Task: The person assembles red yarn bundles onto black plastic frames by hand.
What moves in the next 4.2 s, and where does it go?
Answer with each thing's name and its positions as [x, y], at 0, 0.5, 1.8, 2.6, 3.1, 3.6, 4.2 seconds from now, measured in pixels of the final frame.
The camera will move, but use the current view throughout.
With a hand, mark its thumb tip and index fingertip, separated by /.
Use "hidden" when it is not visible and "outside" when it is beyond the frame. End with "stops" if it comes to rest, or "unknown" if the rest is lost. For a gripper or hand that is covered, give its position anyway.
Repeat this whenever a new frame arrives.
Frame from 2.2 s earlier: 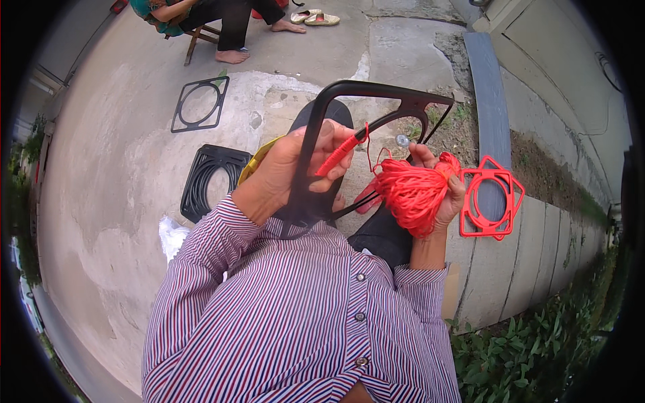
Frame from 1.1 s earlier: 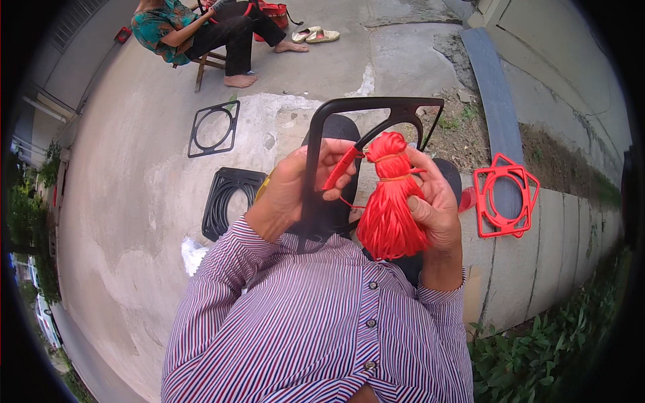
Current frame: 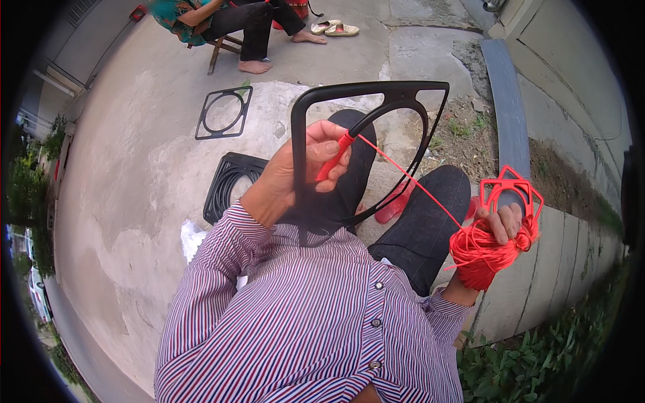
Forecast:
black plastic frame partly wrapped in red yarn: [356, 130] [351, 125] [373, 142] [391, 156] [401, 182] [360, 129] [353, 126]
red yarn bundle: [488, 247] [460, 205] [487, 229] [393, 183] [402, 192] [487, 249] [404, 187]
left hand: [333, 136]/[346, 131] [331, 136]/[341, 132] [349, 146]/[360, 140] [369, 148]/[392, 166] [365, 162]/[391, 176] [334, 139]/[345, 133] [320, 133]/[341, 129]
right hand: [535, 230]/[514, 230] [499, 202]/[477, 179] [530, 213]/[507, 198] [404, 174]/[414, 138] [432, 163]/[401, 146] [524, 219]/[497, 201] [441, 183]/[422, 146]

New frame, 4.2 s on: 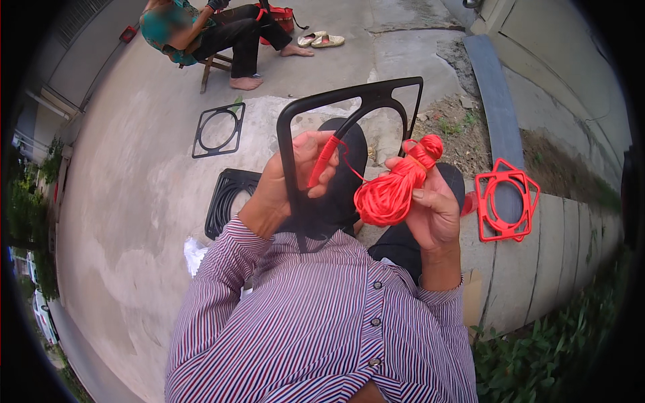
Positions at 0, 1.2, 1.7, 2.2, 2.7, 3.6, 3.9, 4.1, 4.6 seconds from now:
black plastic frame partly wrapped in red yarn: [342, 132] [372, 147] [367, 140] [373, 132] [382, 158] [327, 127] [347, 109] [366, 132] [368, 163]
red yarn bundle: [396, 186] [429, 219] [381, 199] [358, 180] [398, 177] [355, 184] [342, 175] [356, 192] [389, 156]
left hand: [310, 141]/[331, 135] [348, 158]/[360, 140] [329, 139]/[355, 140] [333, 147]/[365, 144] [324, 135]/[372, 161] [290, 135]/[321, 135] [306, 142]/[333, 138] [321, 150]/[344, 144] [305, 147]/[355, 163]
right hand: [431, 178]/[410, 145] [492, 209]/[450, 180] [405, 181]/[406, 136] [418, 163]/[403, 147] [430, 165]/[414, 151] [381, 172]/[375, 130] [360, 140]/[358, 133] [393, 154]/[367, 147] [419, 157]/[405, 143]

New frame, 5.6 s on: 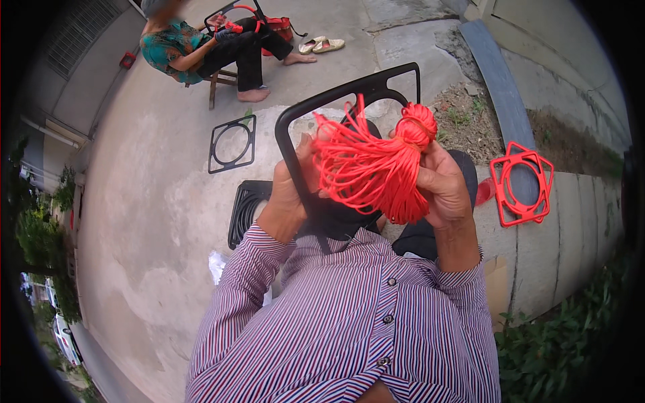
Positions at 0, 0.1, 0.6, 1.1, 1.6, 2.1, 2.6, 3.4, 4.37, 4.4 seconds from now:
black plastic frame partly wrapped in red yarn: [351, 113] [366, 119] [405, 175] [350, 127] [309, 126] [318, 133] [322, 127] [339, 129] [411, 178] [407, 175]
red yarn bundle: [381, 164] [364, 191] [380, 202] [476, 191] [525, 242] [511, 230] [512, 236] [485, 192] [399, 175] [393, 146]
left hand: [302, 133]/[338, 131] [309, 133]/[351, 131] [345, 157]/[375, 152] [304, 135]/[338, 136] [295, 146]/[300, 127] [299, 134]/[315, 170] [300, 131]/[330, 141] [320, 146]/[334, 133] [342, 161]/[403, 188] [333, 158]/[399, 184]
right hand: [418, 159]/[403, 124] [380, 175]/[373, 133] [399, 162]/[367, 146] [512, 164]/[490, 168] [563, 200]/[541, 202] [540, 187]/[519, 189] [541, 196]/[522, 199] [509, 174]/[493, 166] [436, 150]/[406, 141] [438, 151]/[412, 140]

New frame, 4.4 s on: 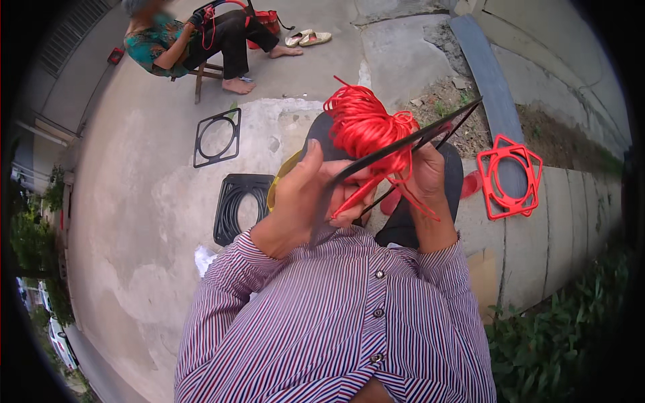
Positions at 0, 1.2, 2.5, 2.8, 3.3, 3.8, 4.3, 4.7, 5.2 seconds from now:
black plastic frame partly wrapped in red yarn: [383, 157] [354, 110] [319, 116] [354, 122] [388, 156] [359, 142] [321, 118] [364, 109] [382, 144]
red yarn bundle: [373, 131] [352, 158] [430, 155] [361, 181] [379, 174] [399, 157] [454, 182] [362, 167] [359, 182]
left hand: [307, 141]/[375, 167] [328, 130]/[358, 127] [300, 132]/[314, 116] [293, 124]/[340, 124] [331, 149]/[361, 149] [306, 133]/[351, 142] [303, 133]/[311, 111] [304, 122]/[345, 123] [330, 138]/[355, 129]
right hand: [419, 137]/[393, 126] [354, 137]/[363, 114] [458, 138]/[434, 132] [369, 168]/[366, 125] [402, 140]/[385, 131] [445, 153]/[419, 127] [484, 150]/[459, 139] [359, 170]/[365, 122] [405, 139]/[371, 125]

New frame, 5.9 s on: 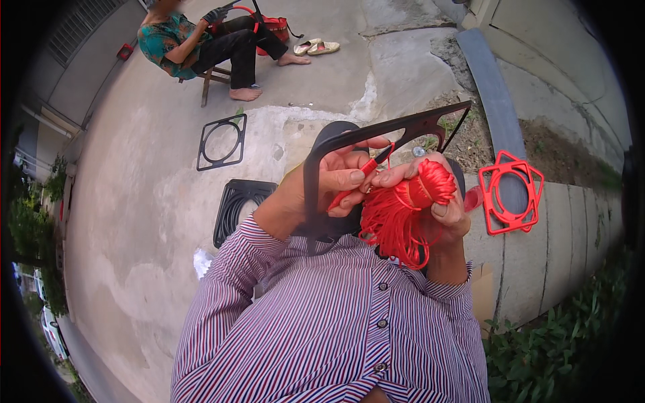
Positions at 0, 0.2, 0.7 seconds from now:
black plastic frame partly wrapped in red yarn: [381, 157] [370, 148] [352, 134]
red yarn bundle: [405, 210] [394, 204] [404, 175]
left hand: [364, 170]/[379, 141] [352, 161]/[366, 135] [330, 152]/[343, 133]
right hand: [445, 208]/[417, 165] [423, 208]/[398, 167] [453, 164]/[431, 138]

